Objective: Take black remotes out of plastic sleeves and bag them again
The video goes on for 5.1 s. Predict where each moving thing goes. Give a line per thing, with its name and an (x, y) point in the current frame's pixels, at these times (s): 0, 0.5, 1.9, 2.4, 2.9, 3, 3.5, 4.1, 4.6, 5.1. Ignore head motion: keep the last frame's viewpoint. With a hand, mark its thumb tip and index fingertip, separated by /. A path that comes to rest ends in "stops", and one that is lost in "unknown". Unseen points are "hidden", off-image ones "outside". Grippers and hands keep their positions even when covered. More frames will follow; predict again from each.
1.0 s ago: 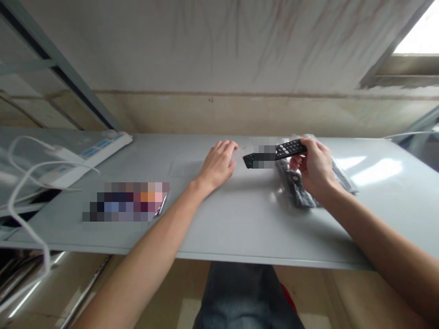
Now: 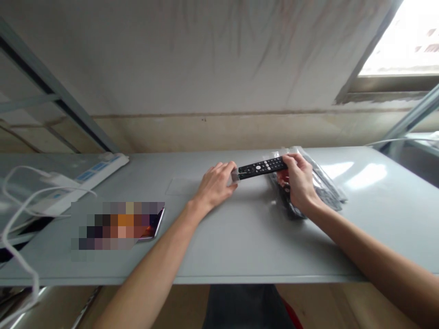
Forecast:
black remote with white buttons: (261, 168) (253, 171) (250, 184) (261, 197) stops
clear plastic sleeve: (203, 185) (212, 182) (248, 185) (261, 197) stops
left hand: (231, 182)/(235, 176) (236, 182)/(243, 169) (258, 191)/(260, 179) (250, 193)/(259, 185) (244, 185)/(255, 170) (243, 183)/(252, 164) (240, 175)/(238, 153) (243, 176)/(239, 149) (247, 181)/(240, 149) (252, 193)/(241, 149)
right hand: (281, 155)/(284, 161) (271, 161)/(283, 161) (262, 172)/(265, 157) (256, 184)/(250, 177) (256, 183)/(249, 165) (256, 183)/(252, 161) (253, 183)/(250, 161) (250, 184)/(247, 163) stops

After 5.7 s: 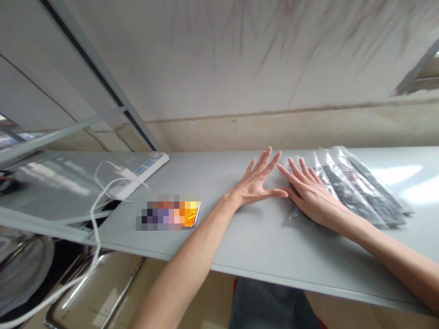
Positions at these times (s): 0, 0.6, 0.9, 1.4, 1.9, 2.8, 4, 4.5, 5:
black remote with white buttons: (298, 196) (299, 192) (286, 191) (280, 183) (291, 165) (293, 160) (248, 162) (257, 187) (252, 184)
clear plastic sleeve: (296, 197) (297, 192) (286, 191) (277, 183) (286, 165) (298, 157) (336, 137) (302, 154) (293, 157)
left hand: (289, 198)/(281, 152) (285, 187)/(284, 165) (277, 179)/(277, 162) (254, 170)/(253, 170) (249, 151)/(249, 157) (262, 164)/(259, 163) (253, 157)/(241, 149) (258, 180)/(263, 179) (252, 175)/(258, 173)
right hand: (285, 187)/(279, 165) (289, 185)/(282, 183) (284, 200)/(263, 190) (282, 190)/(286, 179) (311, 157)/(310, 161) (335, 141)/(327, 135) (375, 139)/(365, 135) (346, 146)/(336, 140) (329, 156)/(344, 138)

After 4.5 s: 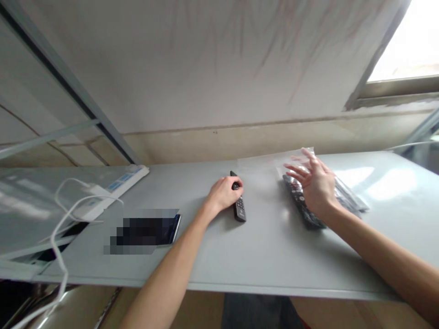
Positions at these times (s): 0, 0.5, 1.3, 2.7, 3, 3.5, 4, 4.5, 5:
black remote with white buttons: (237, 196) (233, 194) (220, 215) stops
clear plastic sleeve: (276, 163) (269, 166) (257, 175) (249, 178) stops
black remote with red button: (302, 201) (302, 201) (302, 201) (302, 201) (302, 201) (302, 201) (285, 194) (278, 205) (254, 173)
clear plastic sleeve: (300, 196) (300, 196) (300, 196) (300, 196) (300, 196) (300, 196) (278, 182) (269, 194) (246, 170)
left hand: (239, 189)/(244, 188) (234, 185)/(240, 182) (233, 186)/(235, 174) (241, 187)/(237, 174) (236, 180)/(235, 167) (234, 189)/(238, 175) (266, 196)/(265, 182) (262, 191)/(264, 190) (232, 161)/(233, 160)
right hand: (309, 155)/(303, 150) (298, 164)/(310, 148) (275, 173)/(290, 149) (267, 192)/(255, 174) (285, 179)/(279, 169) (287, 183)/(272, 169) (268, 189)/(281, 157) (267, 191)/(261, 168) (271, 176)/(266, 178)

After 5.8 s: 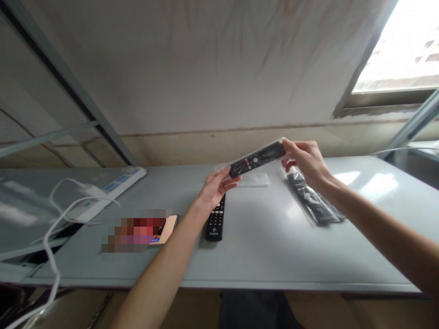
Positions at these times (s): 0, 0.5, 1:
black remote with red button: (257, 159) (240, 162) (233, 176)
clear plastic sleeve: (252, 160) (254, 131) (279, 118)
left hand: (233, 165)/(232, 169) (231, 162)/(236, 168) (240, 173)/(236, 161)
right hand: (280, 139)/(279, 154) (271, 74)/(265, 95) (291, 142)/(291, 134)

